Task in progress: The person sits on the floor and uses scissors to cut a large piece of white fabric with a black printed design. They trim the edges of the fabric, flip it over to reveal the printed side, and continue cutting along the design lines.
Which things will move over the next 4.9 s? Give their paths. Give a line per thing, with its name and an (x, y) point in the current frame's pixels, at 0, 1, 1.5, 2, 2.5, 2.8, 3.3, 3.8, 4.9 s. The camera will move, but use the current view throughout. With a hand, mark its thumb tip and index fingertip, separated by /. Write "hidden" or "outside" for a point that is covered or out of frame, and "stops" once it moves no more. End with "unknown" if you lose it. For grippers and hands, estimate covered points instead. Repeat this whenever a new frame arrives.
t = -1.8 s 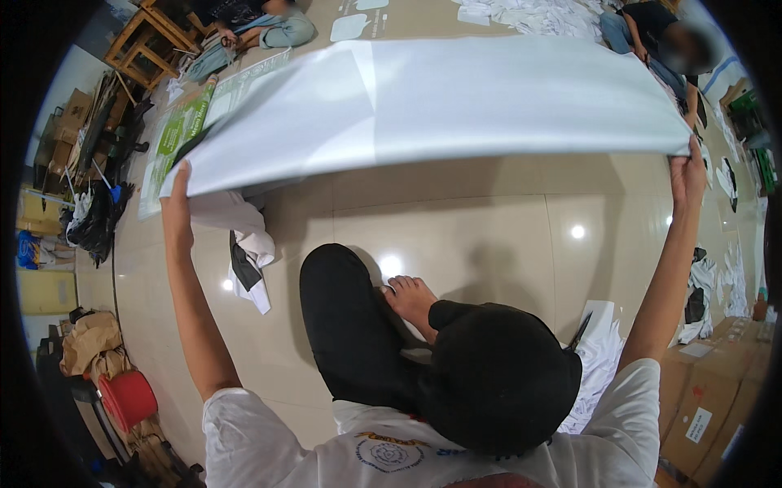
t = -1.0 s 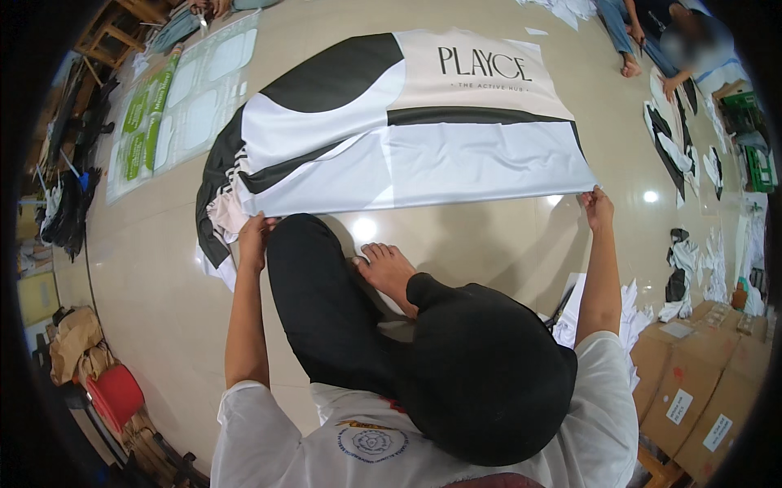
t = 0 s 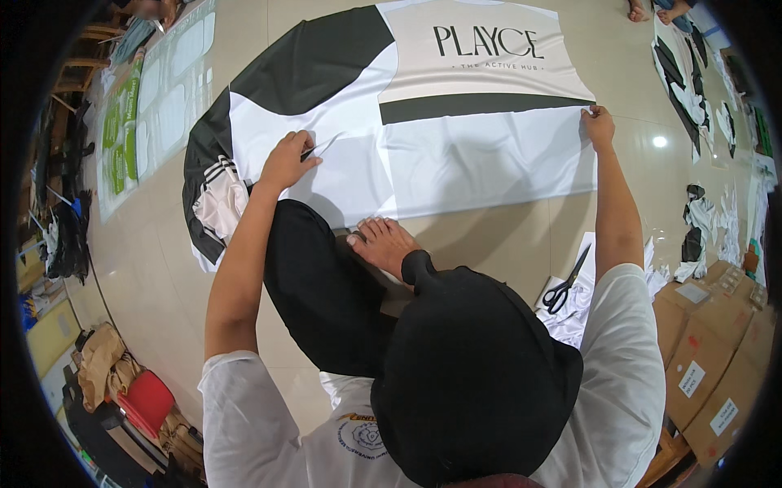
large white fabric with black printed design: (385, 117) (383, 113) (385, 112) (381, 113) (390, 113) (391, 113) (404, 115) (391, 88) (389, 91)
left hand: (317, 158)/(308, 147) (302, 134)/(294, 133) (301, 133)/(293, 133) (296, 133)/(285, 135) (290, 69)/(273, 50) (287, 66)/(271, 48) unknown
right hand: (582, 108)/(590, 108) (596, 106)/(601, 111) (596, 107)/(601, 111) (589, 107)/(596, 108) (534, 41)/(544, 29) (534, 39)/(545, 26) (536, 33)/(548, 24) (483, 102)/(501, 78) (505, 215)/(517, 203)

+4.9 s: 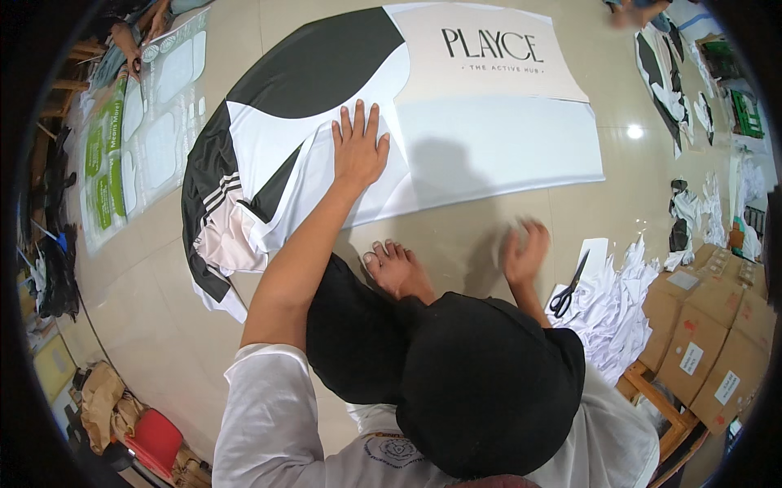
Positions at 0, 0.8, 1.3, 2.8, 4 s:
black scissors: (568, 289) (568, 285) (558, 276) (429, 244) (428, 242)
left hand: (385, 136)/(373, 106) (393, 159)/(371, 129) (371, 172)/(346, 145) (372, 171)/(347, 146) unknown
right hand: (513, 233)/(524, 220) (557, 298)/(558, 298) (550, 278)/(543, 286) (425, 261)/(428, 276) (422, 258)/(426, 272)

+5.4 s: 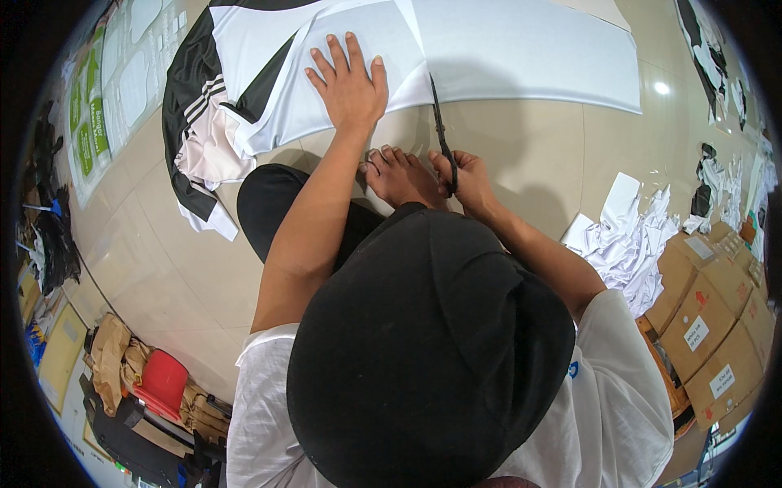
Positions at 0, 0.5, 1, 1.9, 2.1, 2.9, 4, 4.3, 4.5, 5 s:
black scissors: (441, 137) (440, 130) (440, 123) (438, 113) (438, 114) (435, 100) (433, 80) (432, 79) (431, 77) (429, 66)
right hand: (432, 153)/(438, 169) (431, 149)/(437, 164) (430, 143)/(438, 157) (427, 130)/(436, 145) (428, 132)/(437, 146) (425, 118)/(435, 134) (423, 96)/(431, 113) (421, 95)/(431, 109) (421, 93)/(430, 108) (420, 80)/(428, 97)

